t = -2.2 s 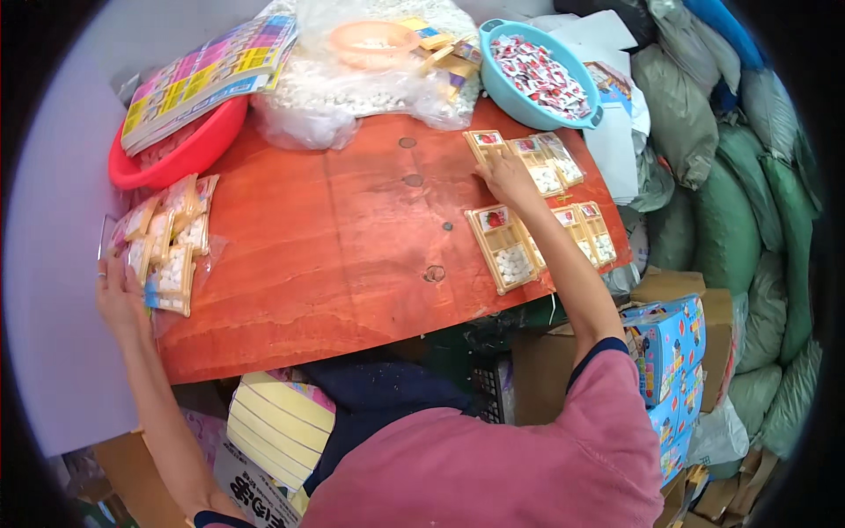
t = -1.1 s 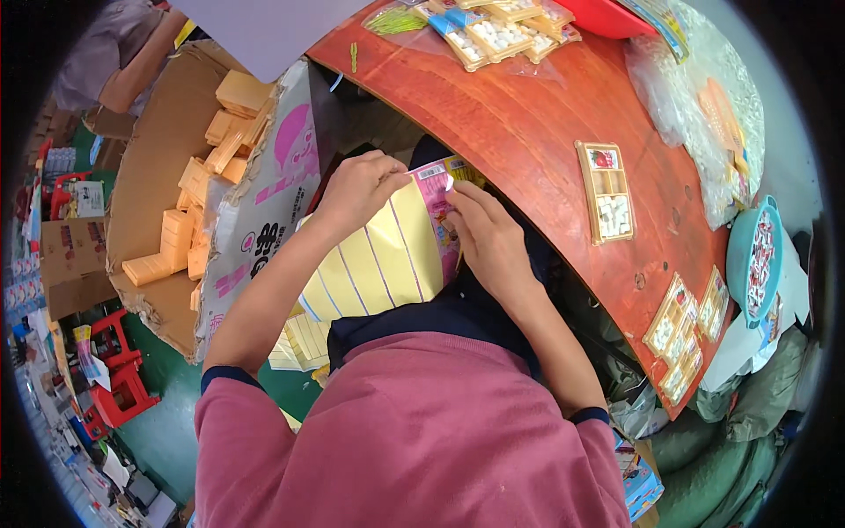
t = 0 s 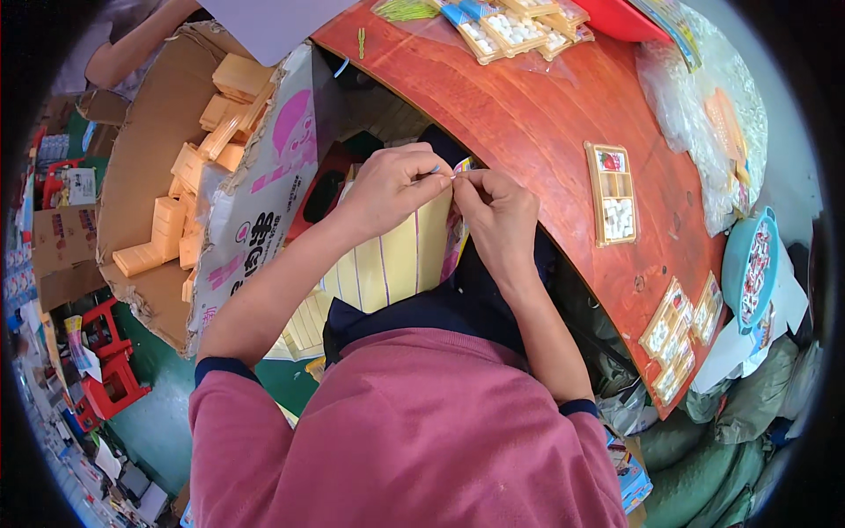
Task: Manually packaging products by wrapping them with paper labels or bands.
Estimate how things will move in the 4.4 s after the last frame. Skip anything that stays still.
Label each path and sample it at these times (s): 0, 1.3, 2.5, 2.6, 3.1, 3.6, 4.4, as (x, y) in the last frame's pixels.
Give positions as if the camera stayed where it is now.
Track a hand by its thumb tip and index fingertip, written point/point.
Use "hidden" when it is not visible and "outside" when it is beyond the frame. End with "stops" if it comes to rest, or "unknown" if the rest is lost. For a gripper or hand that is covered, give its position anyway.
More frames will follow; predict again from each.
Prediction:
candy tray with strawberry sachet (first): (613, 194) (613, 194) (562, 196) (528, 200) (498, 193) (503, 193) (452, 217)
pink label strip: (456, 222) (575, 311) (571, 185) (536, 188) (502, 188) (508, 187) (455, 202)
pale yellow label backing sheet: (389, 253) (406, 234) stops
left hand: (444, 181)/(443, 179) (443, 182)/(441, 154) (541, 184)/(525, 170) (499, 187)/(482, 176) (457, 178)/(453, 169) (487, 183)/(476, 178) (457, 189)/(482, 191)
right hand: (462, 180)/(460, 179) (654, 309)/(655, 313) (595, 179)/(622, 176) (567, 181)/(595, 176) (540, 184)/(565, 175) (540, 184)/(565, 177) (477, 195)/(504, 184)

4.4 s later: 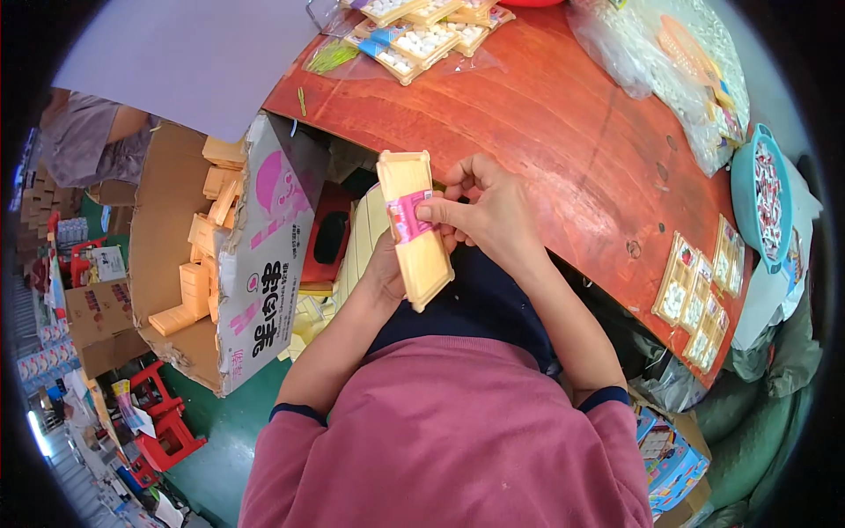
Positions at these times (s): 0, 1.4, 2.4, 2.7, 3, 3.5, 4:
candy tray with strawberry sachet (second): (676, 277) (679, 273) (575, 174) stops
yellow label strip (first): (437, 221) (437, 221) (408, 240) (408, 246) (417, 241) (426, 243) (428, 247)
yellow label strip (second): hidden hidden (416, 188) (403, 185) (412, 196) (427, 215) (443, 235)
pale yellow label backing sheet: (363, 244) (363, 244) (366, 263) (358, 272) (366, 277) (375, 283) (374, 274)
left hand: (411, 203)/(439, 198) (404, 119)/(408, 116) (371, 196)/(370, 202) (373, 203)/(379, 205) (388, 204)/(388, 200) (408, 209)/(408, 205) (400, 210)/(402, 213)
right hand: (424, 203)/(451, 186) (657, 279)/(686, 268) (405, 215)/(405, 206) (393, 204)/(395, 200) (407, 200)/(410, 200) (431, 203)/(432, 203) (441, 207)/(432, 194)

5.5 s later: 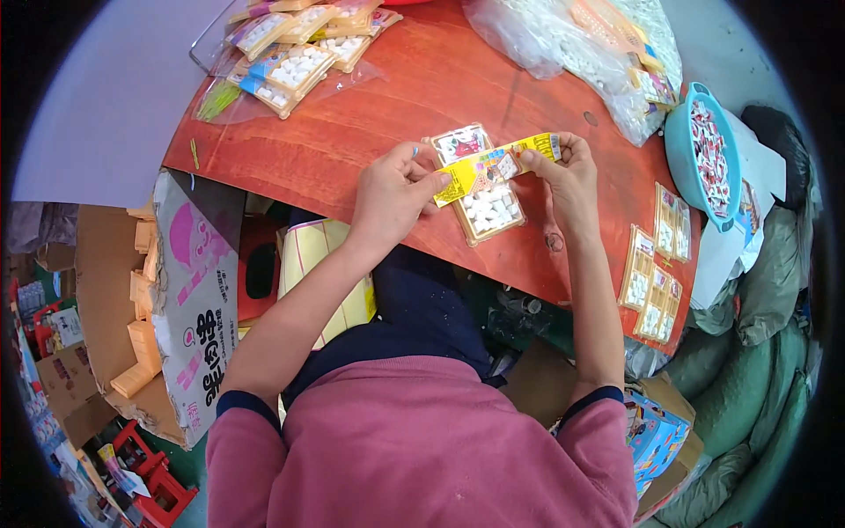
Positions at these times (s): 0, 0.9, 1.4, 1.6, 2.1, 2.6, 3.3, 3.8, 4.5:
candy tray with strawberry sachet (second): (477, 183) (371, 229) (377, 229) (377, 230) (377, 229) (378, 232) (336, 284) (320, 284) (326, 252)
yellow label strip (first): (491, 168) (385, 216) (383, 218) (384, 218) (383, 217) (377, 220) (334, 270) (320, 274) (335, 240)
left hand: (444, 174)/(436, 160) (332, 235)/(323, 229) (346, 235)/(341, 229) (342, 232)/(341, 229) (351, 235)/(355, 229) (345, 237)/(359, 222) (328, 255)/(362, 244) (306, 250)/(353, 234) (278, 235)/(340, 203)
right hand: (528, 147)/(545, 135) (417, 195)/(448, 167) (419, 196)/(447, 171) (419, 194)/(447, 172) (416, 195)/(445, 171) (406, 196)/(418, 188) (337, 249)/(351, 242) (325, 249)/(333, 235) (350, 208)/(353, 193)

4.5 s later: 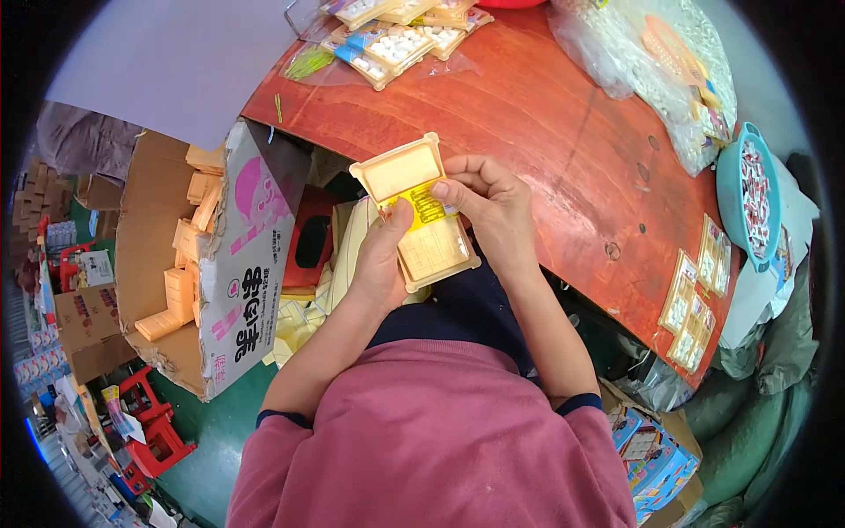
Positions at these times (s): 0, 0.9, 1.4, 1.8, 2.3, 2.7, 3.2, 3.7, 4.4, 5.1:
candy tray with strawberry sachet (second): (416, 213) (397, 112) hidden hidden hidden hidden hidden hidden hidden hidden
candy tray with red-white sachet: (679, 290) (679, 290) (679, 290) (672, 281) (565, 186) (555, 185) stops
yellow label strip (first): (420, 206) (397, 97) hidden hidden hidden hidden hidden hidden hidden hidden
yellow label strip (second): hidden hidden hidden (429, 252) (429, 252) (407, 237) (399, 237) (399, 243) (399, 239) (582, 258)
pale yellow label backing sheet: (357, 248) (357, 248) (357, 248) (357, 248) (377, 257) (352, 264) (354, 266) (344, 274) (344, 274) (260, 257)
left hand: (366, 191)/(428, 174) (359, 80)/(409, 81) outside (379, 23)/(372, 6) (389, 198)/(373, 165) (352, 205)/(344, 197) (360, 194)/(361, 201) (368, 202)/(367, 202) (367, 207)/(370, 210) (196, 178)/(211, 170)
right hand: (442, 178)/(444, 166) (523, 167)/(513, 155) (626, 250)/(629, 240) (649, 295)/(675, 285) (558, 217)/(582, 186) (396, 225)/(399, 210) (380, 199)/(382, 194) (380, 205)/(382, 203) (406, 222)/(397, 214) (650, 261)/(650, 257)

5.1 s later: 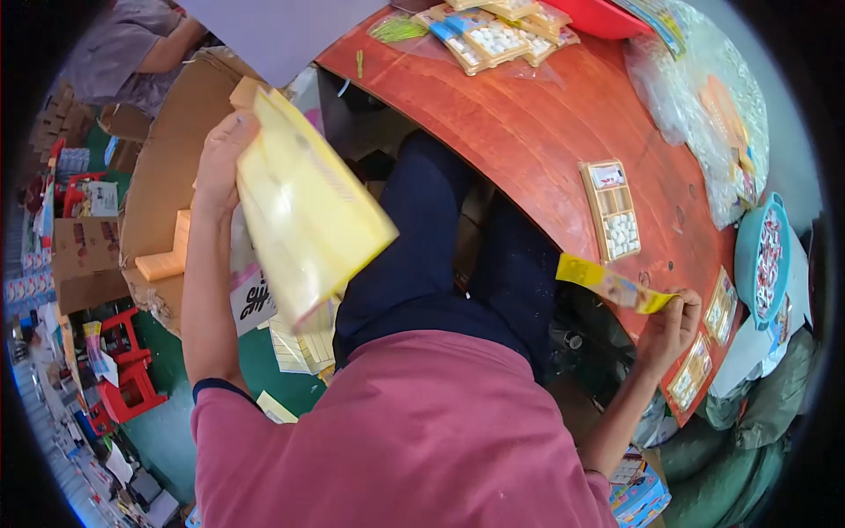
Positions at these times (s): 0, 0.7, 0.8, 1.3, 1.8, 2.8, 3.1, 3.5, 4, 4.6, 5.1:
candy tray with red-white sachet: (611, 211) (611, 211) (611, 211) (611, 211) (615, 215) (517, 214) (519, 215) (521, 214) (476, 219) (488, 59) outside
yellow label strip (second): (615, 286) (601, 280) (608, 255) (623, 204) (618, 200) (519, 206) (522, 206) (515, 200) (473, 203) (467, 34) (463, 1)
pale yellow label backing sheet: (306, 211) (345, 249) (345, 249) hidden hidden hidden hidden hidden hidden hidden hidden
left hand: (259, 110)/(276, 107) (425, 156)/(428, 133) (525, 197)/(526, 184) (591, 201)/(581, 192) (587, 200)/(576, 189) (485, 198)/(484, 200) (506, 205)/(498, 208) (486, 199)/(502, 187) (463, 192)/(505, 212) (452, 39)/(463, 38) outside
right hand: (679, 302)/(679, 299) (662, 255)/(671, 251) (669, 235)/(678, 233) (651, 197)/(662, 190) (644, 194)/(657, 189) (553, 199)/(579, 187) (554, 200)/(579, 190) (544, 187)/(550, 189) (488, 190)/(507, 192) (565, 196)/(567, 200) (613, 206)/(614, 211)

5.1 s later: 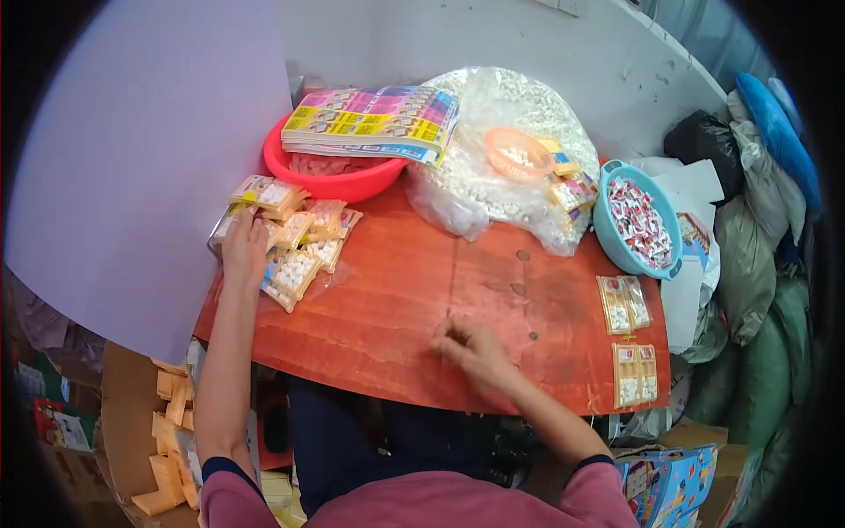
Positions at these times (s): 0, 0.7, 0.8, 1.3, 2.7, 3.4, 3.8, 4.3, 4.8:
yellow label strip (second): (250, 253) (238, 210) (238, 210) (238, 210) hidden hidden hidden hidden hidden
multicolored sheet of labels: (372, 115) (368, 111) (364, 111) (345, 119) (371, 329) (210, 458) (274, 430) (341, 431) (345, 439)
left hand: (242, 209)/(246, 207) (336, 298)/(328, 280) (336, 300)/(329, 282) (342, 298)/(335, 279) (273, 370)/(259, 329) (128, 496)/(101, 406) (250, 390)/(246, 360) (344, 386)/(339, 376) (358, 385)/(353, 387)
right hand: (435, 340)/(439, 343) (426, 144)/(431, 142) (424, 144)/(428, 142) (430, 150)/(441, 153) (489, 317)/(489, 267) outside/(218, 428) (335, 409)/(316, 388) (393, 390)/(383, 384) (393, 369)/(390, 366)

